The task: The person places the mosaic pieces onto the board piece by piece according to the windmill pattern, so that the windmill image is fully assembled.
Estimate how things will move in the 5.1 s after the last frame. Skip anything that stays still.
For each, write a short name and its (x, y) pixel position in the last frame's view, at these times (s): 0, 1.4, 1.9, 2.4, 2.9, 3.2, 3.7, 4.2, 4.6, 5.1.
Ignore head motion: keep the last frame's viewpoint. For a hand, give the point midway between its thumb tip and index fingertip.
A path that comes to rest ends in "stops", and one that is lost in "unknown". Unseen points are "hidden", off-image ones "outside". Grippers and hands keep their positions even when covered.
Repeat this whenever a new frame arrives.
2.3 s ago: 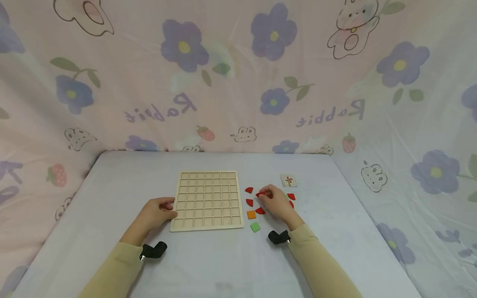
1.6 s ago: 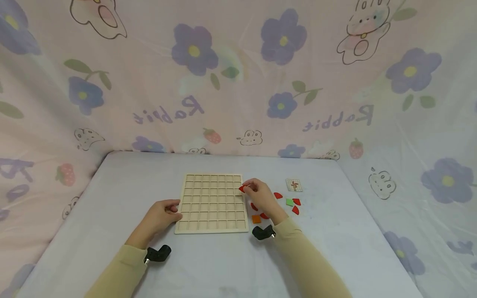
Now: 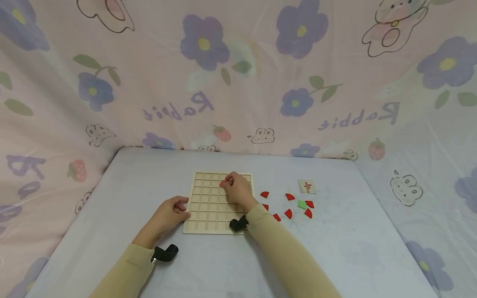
red quarter-circle mosaic piece: (264, 207) (264, 207) (264, 207) (264, 207) (264, 206) (264, 206) (247, 197) (227, 190) (224, 189) (223, 190)
right hand: (226, 183) (231, 184) (257, 192) (265, 206) (266, 210) (267, 210) (250, 199) (228, 190) stops

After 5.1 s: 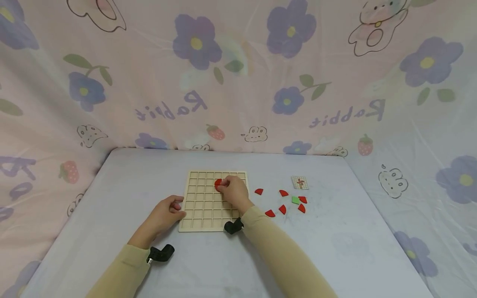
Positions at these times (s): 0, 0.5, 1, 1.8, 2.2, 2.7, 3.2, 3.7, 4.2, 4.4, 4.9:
right hand: (220, 188) (221, 188) (235, 184) (266, 202) (270, 208) (275, 211) (285, 210) (305, 204) (306, 209) (304, 210) (302, 211)

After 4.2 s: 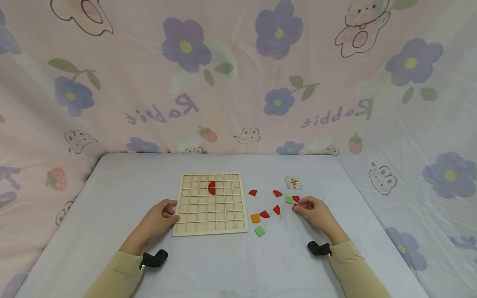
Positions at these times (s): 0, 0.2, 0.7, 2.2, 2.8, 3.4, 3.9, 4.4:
red quarter-circle mosaic piece: (294, 207) (295, 205) (293, 207) (291, 208) (266, 192) (223, 191) (219, 192) (218, 192)
right hand: (299, 208) (298, 209) (295, 210) (294, 211) (268, 194) (225, 188) (221, 190) (221, 191)

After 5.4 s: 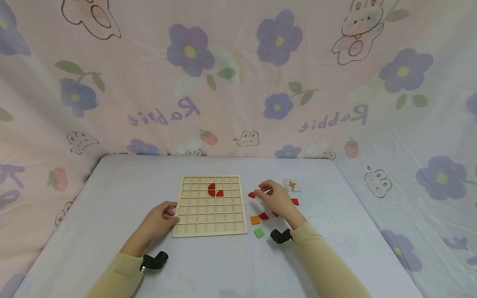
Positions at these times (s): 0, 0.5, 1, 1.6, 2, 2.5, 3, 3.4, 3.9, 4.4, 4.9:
red quarter-circle mosaic piece: (275, 214) (275, 214) (276, 211) (275, 209) (276, 209) (269, 202) (243, 190) (229, 191) stops
right hand: (259, 191) (274, 204) (278, 213) (278, 213) (279, 214) (272, 208) (244, 194) (232, 192) (229, 193) (229, 194) (237, 193)

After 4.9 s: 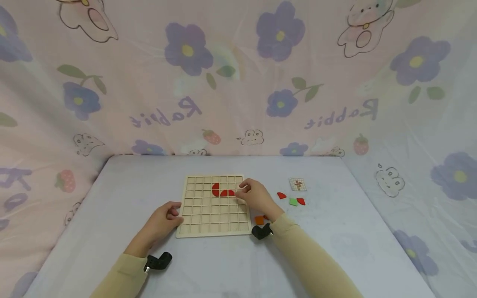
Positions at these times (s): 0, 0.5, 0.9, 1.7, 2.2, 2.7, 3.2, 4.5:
red quarter-circle mosaic piece: (266, 218) (266, 218) (266, 218) (267, 215) (268, 214) (254, 203) (218, 200) (205, 200)
right hand: (241, 193) (264, 198) (269, 210) (270, 218) (271, 217) (256, 206) (220, 201) (207, 201)

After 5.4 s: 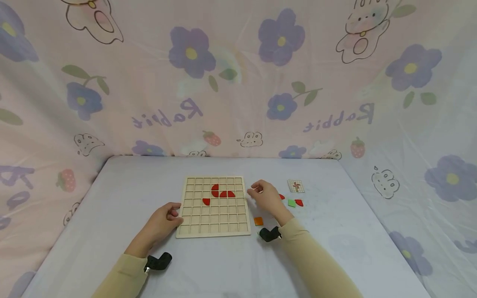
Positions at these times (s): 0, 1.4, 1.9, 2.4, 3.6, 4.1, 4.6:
right hand: (251, 191) (256, 196) (257, 197) (257, 197) (300, 199) (289, 199) (282, 199)

